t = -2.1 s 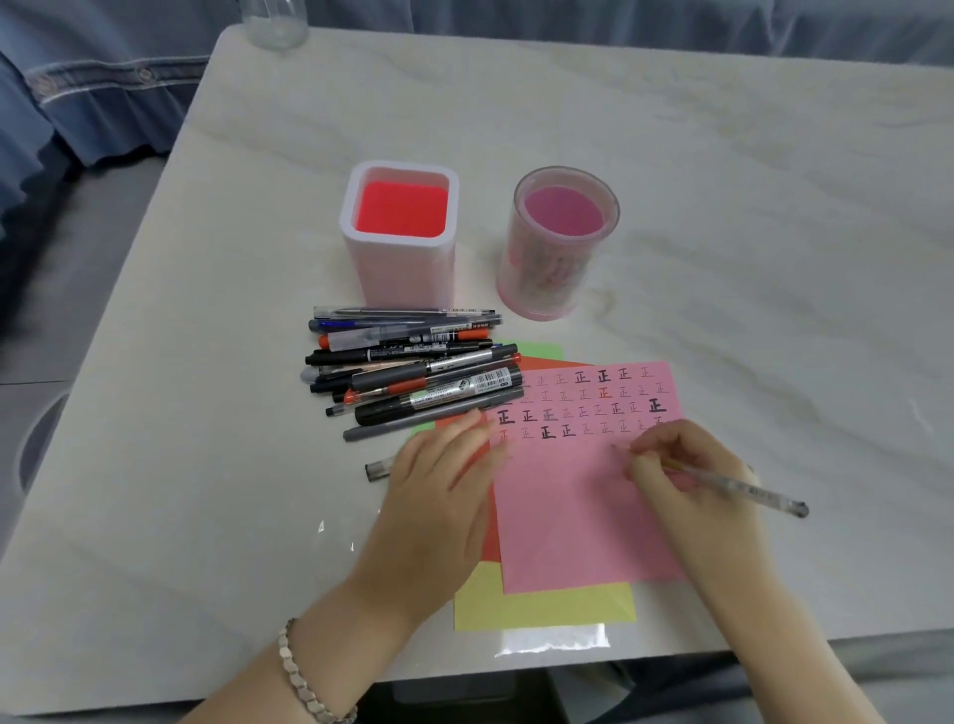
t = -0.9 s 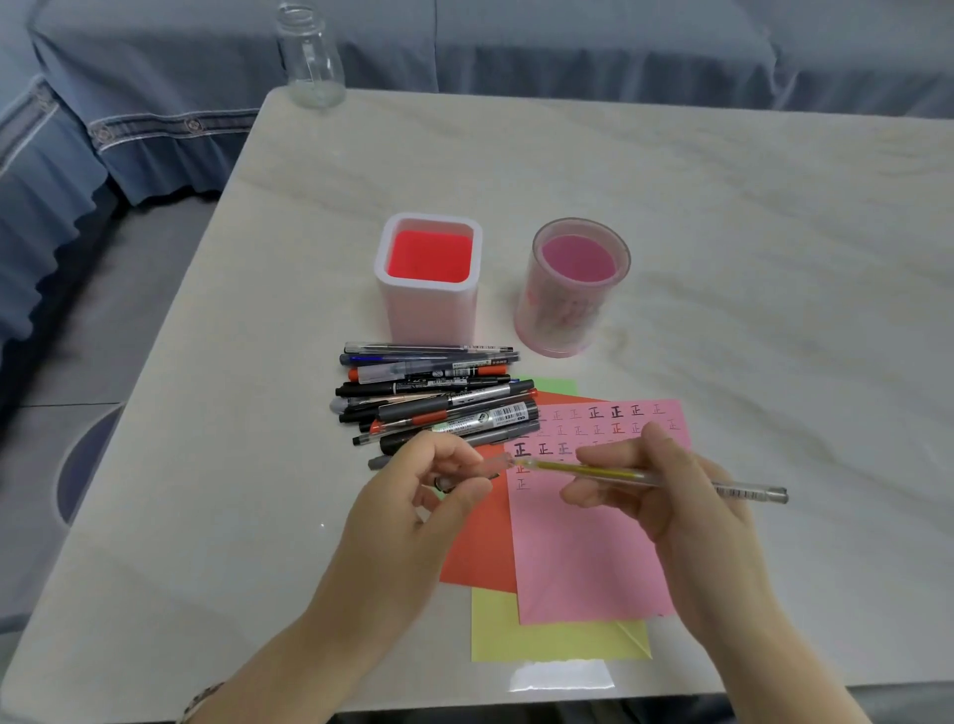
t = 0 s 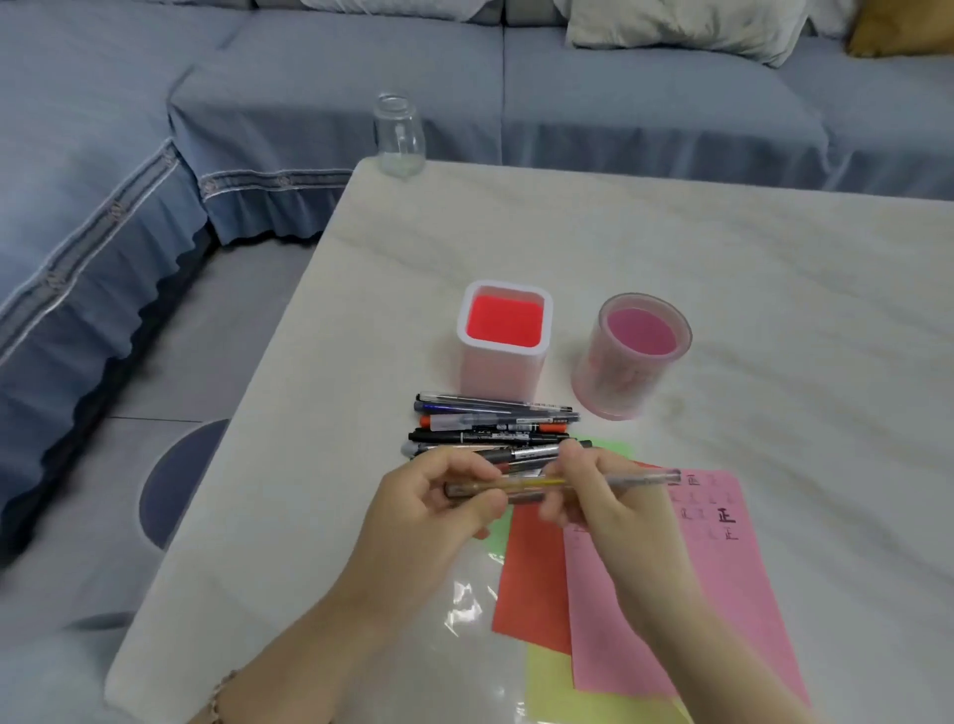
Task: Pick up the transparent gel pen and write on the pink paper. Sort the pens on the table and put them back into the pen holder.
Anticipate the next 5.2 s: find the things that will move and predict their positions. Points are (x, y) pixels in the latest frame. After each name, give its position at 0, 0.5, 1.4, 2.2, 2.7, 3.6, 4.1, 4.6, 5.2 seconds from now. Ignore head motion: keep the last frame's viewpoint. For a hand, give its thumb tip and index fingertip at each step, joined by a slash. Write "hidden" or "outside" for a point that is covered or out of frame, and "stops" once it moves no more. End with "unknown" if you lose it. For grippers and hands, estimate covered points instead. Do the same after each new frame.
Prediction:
transparent gel pen with yellow ink: (563, 482) (97, 426) hidden hidden hidden hidden hidden hidden hidden
clear pen cap: (477, 488) (60, 437) hidden hidden hidden hidden hidden hidden hidden
thick black marker with barcode: (514, 467) (514, 467) (506, 477) (506, 482) (575, 468) (526, 450) (508, 403) (483, 277) (474, 322)
red gel pen: (494, 467) (494, 467) (494, 467) (506, 462) (576, 408) (550, 434) (756, 261) (680, 318) (680, 318)
black and silver pen: (514, 452) (514, 452) (514, 452) (563, 464) (613, 475) (660, 422) (840, 254) (664, 341) (664, 341)
slim grey marker: (525, 502) (525, 502) (525, 502) (525, 502) (525, 502) (525, 502) (525, 502) (525, 502) (487, 502)
left hand: (500, 497)/(506, 479) (100, 435)/(84, 427) (460, 498)/(463, 478) (496, 491)/(486, 459) (581, 402)/(614, 404) (587, 371)/(593, 381) (535, 329)/(546, 338) (507, 277)/(506, 260) (482, 523)/(472, 491)
right hand: (553, 439)/(538, 484) (282, 441)/(272, 450) (524, 467)/(512, 459) (520, 484)/(526, 462) (576, 423)/(548, 493) (622, 378)/(621, 358) (783, 220)/(774, 240) (653, 350)/(699, 302) (512, 508)/(504, 465)

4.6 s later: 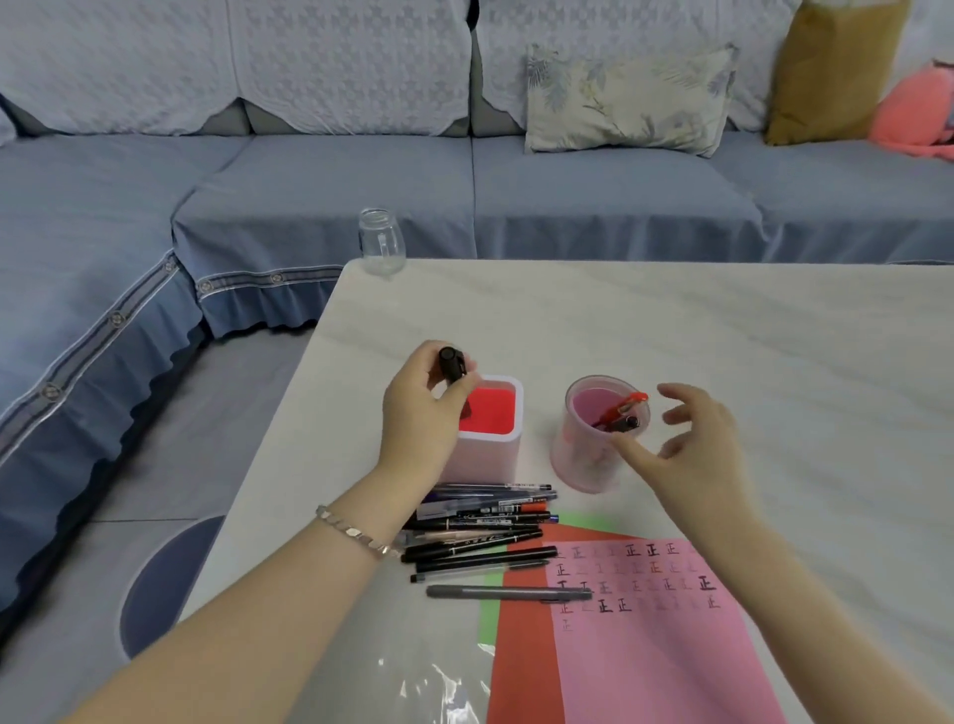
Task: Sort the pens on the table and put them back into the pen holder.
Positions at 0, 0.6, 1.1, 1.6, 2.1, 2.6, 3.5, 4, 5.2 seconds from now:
thick black marker with barcode: (455, 376) (445, 420) stops
slim grey marker: (508, 593) (476, 589) (478, 596) (492, 584) (511, 568) (527, 574) (507, 347) (520, 413) (520, 413)
slim black marker: (486, 558) (486, 558) (466, 594) (478, 595) (511, 576) (540, 581) (511, 363) (506, 419) (506, 419)
frosted pen with black end: (477, 570) hidden hidden (481, 641) (481, 557) (495, 565) (394, 521) (553, 428) (595, 419)
left hand: (476, 374)/(473, 362) (471, 613)/(460, 580) (442, 630)/(435, 598) (466, 571)/(463, 563) (468, 524)/(493, 532) (524, 514)/(555, 526) (410, 486)/(416, 475) (554, 463)/(565, 456) (441, 586)/(430, 512)
right hand: (612, 431)/(646, 386) (500, 594)/(490, 549) (525, 664)/(519, 616) (489, 621)/(502, 583) (486, 570)/(492, 614) (527, 545)/(473, 605) (478, 367)/(477, 370) (523, 438)/(513, 443) (494, 626)/(483, 557)

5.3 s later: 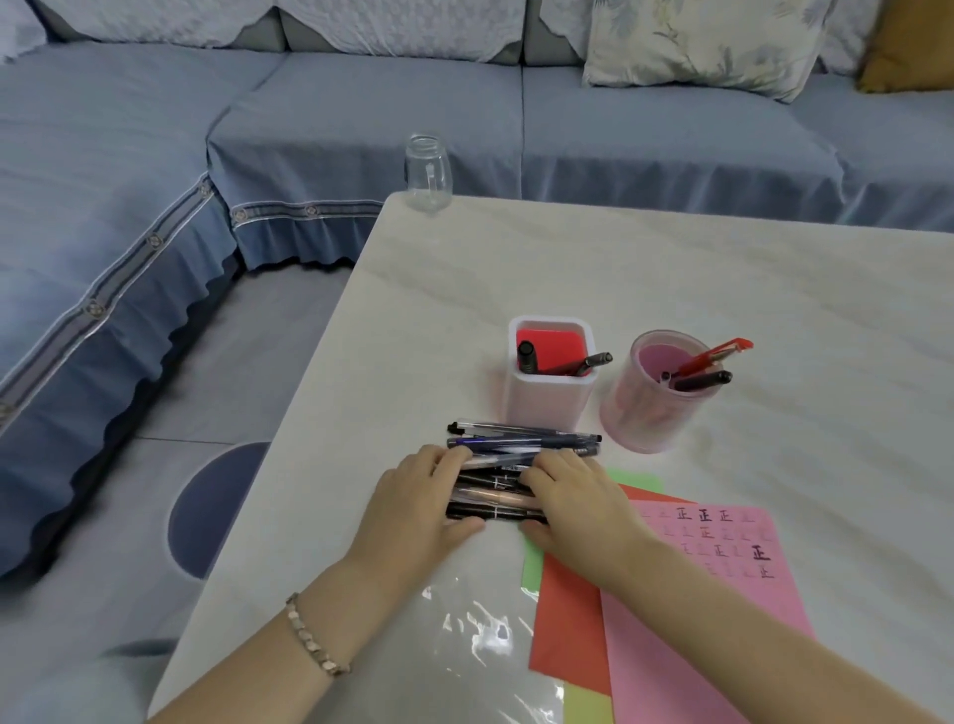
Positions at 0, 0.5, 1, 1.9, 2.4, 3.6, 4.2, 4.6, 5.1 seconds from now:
beige pen with grey cap: (492, 497) (516, 501) (539, 505) (579, 313) (552, 304) (529, 362) (529, 362) (524, 343) (514, 310)
pair of thin black markers: (492, 497) (489, 500) (569, 507) (796, 316) (694, 377) (697, 378) (697, 378) (699, 376) (680, 289)
dark blue pen with frosted cap: (507, 460) (507, 460) (507, 460) (507, 460) (507, 460) (527, 512) (594, 424) (552, 345) (474, 266)
thin black twin-tip marker: hidden hidden hidden (614, 481) (614, 481) (527, 500) (608, 430) (572, 308) (517, 189)
left hand: (486, 527)/(473, 460) (491, 517)/(476, 459) (567, 456)/(577, 469) (607, 292)/(590, 241) (563, 304)/(562, 322) (504, 522)/(491, 505) (576, 381)/(592, 428) (543, 347)/(531, 364) (479, 256)/(488, 279)
right hand: (531, 577)/(530, 517) (536, 541)/(542, 521) (541, 485)/(535, 554) (811, 302)/(805, 286) (681, 376)/(689, 362) (575, 583)/(567, 538) (545, 482)/(543, 452) (688, 382)/(687, 349) (700, 269)/(705, 242)

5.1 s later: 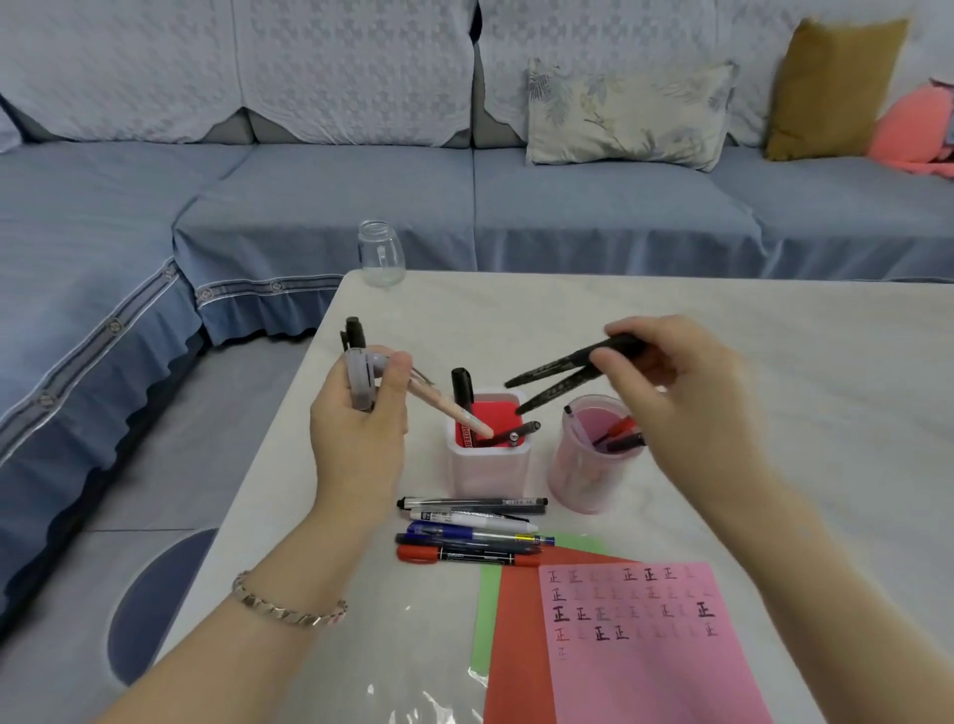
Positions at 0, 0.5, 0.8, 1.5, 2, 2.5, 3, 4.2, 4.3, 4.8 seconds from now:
beige pen with grey cap: (432, 396) (571, 443) (675, 384) (577, 417) stops
pair of thin black markers: (574, 370) (543, 384) (527, 392) (497, 405) stops
dark blue pen with frosted cap: (359, 382) (489, 413) (484, 474) (513, 551) (533, 550) (650, 418) (608, 435) (585, 430) stops
thin black twin-tip marker: (355, 343) (495, 397) (497, 451) (537, 530) (544, 551) (489, 387) (464, 411) (461, 435) stops
red-capped twin-tip marker: (467, 555) (467, 555) (467, 555) (467, 555) (467, 555) (467, 555) (467, 555) (434, 573) (436, 552) (510, 569)
bunch of white, blue and dark pens: (474, 531) (474, 531) (474, 531) (474, 531) (474, 531) (474, 531) (474, 531) (425, 547) (428, 523) (477, 582)
left hand: (398, 349)/(406, 370) (547, 372)/(550, 379) (511, 388)/(515, 412) (556, 470)/(588, 484) (561, 486)/(592, 519) (499, 383)/(514, 370) (470, 413)/(483, 368) (408, 530)/(378, 508) (384, 496)/(383, 494) (532, 522)/(556, 544)
right hand: (591, 352)/(592, 328) (530, 435)/(526, 402) (672, 367)/(690, 313) (563, 442)/(547, 431) (576, 465)/(566, 432) (659, 392)/(667, 370) (612, 440)/(603, 441) (474, 556)/(471, 523) (479, 545)/(470, 519) (498, 554)/(472, 655)

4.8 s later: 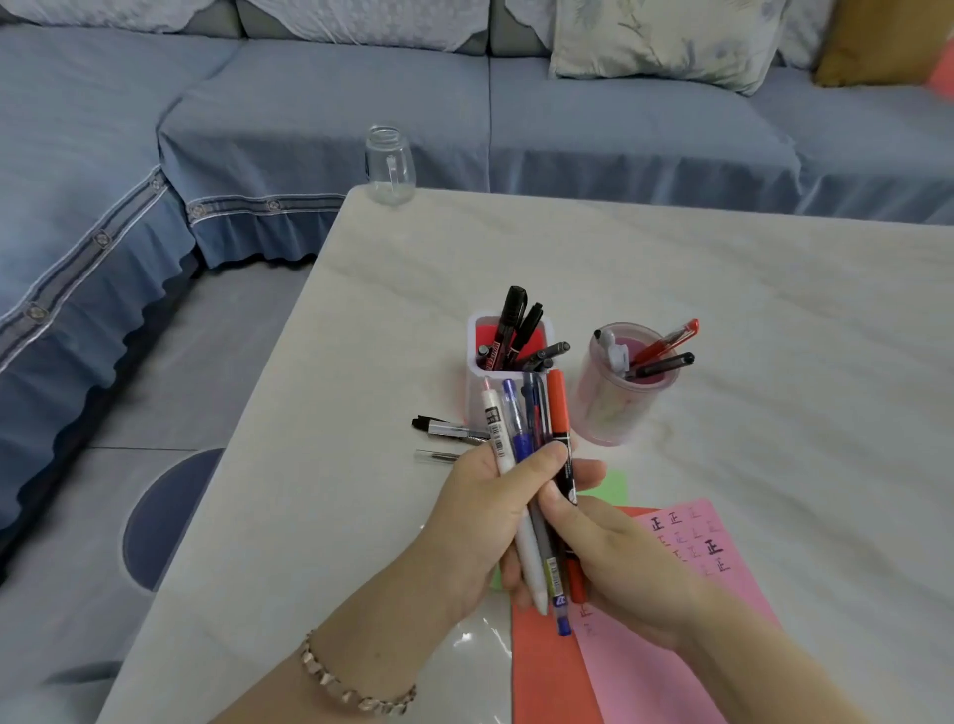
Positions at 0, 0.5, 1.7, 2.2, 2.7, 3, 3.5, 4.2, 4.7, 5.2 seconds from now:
red-capped twin-tip marker: (566, 485) (565, 494) (486, 328) stops
bunch of white, blue and dark pens: (529, 497) (532, 492) (632, 458) (863, 290) (656, 355) (671, 353) stops
clear pen with black cap: (450, 428) (450, 428) (450, 428) (450, 428) (450, 428) (450, 428) (465, 439) (493, 414) (575, 342) (519, 351)
pair of clear-capped gel pens: (450, 446) (450, 446) (450, 446) (450, 446) (450, 446) (450, 446) (468, 452) (540, 426) (687, 424) (781, 360)
left hand: (563, 446)/(584, 470) (568, 456)/(583, 449) (680, 476)/(663, 495) (670, 370)/(613, 273) (659, 383)/(620, 354) (605, 410)/(607, 355) (461, 451)/(459, 408) (495, 418)/(488, 399) (575, 333)/(581, 297) (513, 340)/(521, 318)
right hand: (531, 476)/(500, 572) (577, 430)/(570, 411) (595, 396)/(629, 429) (850, 253)/(852, 277) (658, 332)/(641, 321) (691, 373)/(664, 363) (506, 502)/(494, 461) (518, 439)/(524, 452) (659, 398)/(655, 426) (766, 310)/(740, 342)

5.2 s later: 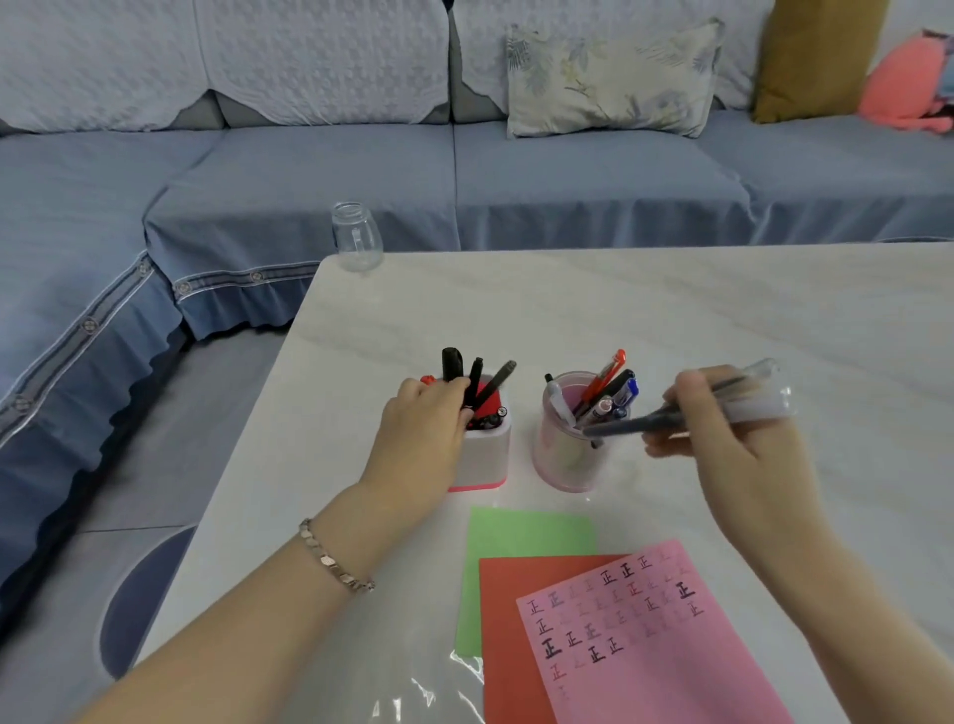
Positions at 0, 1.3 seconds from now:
pair of clear-capped gel pens: (686, 411) (595, 407)
left hand: (464, 399)/(472, 377) (497, 417)/(474, 375)
right hand: (670, 363)/(650, 394) (546, 448)/(606, 378)

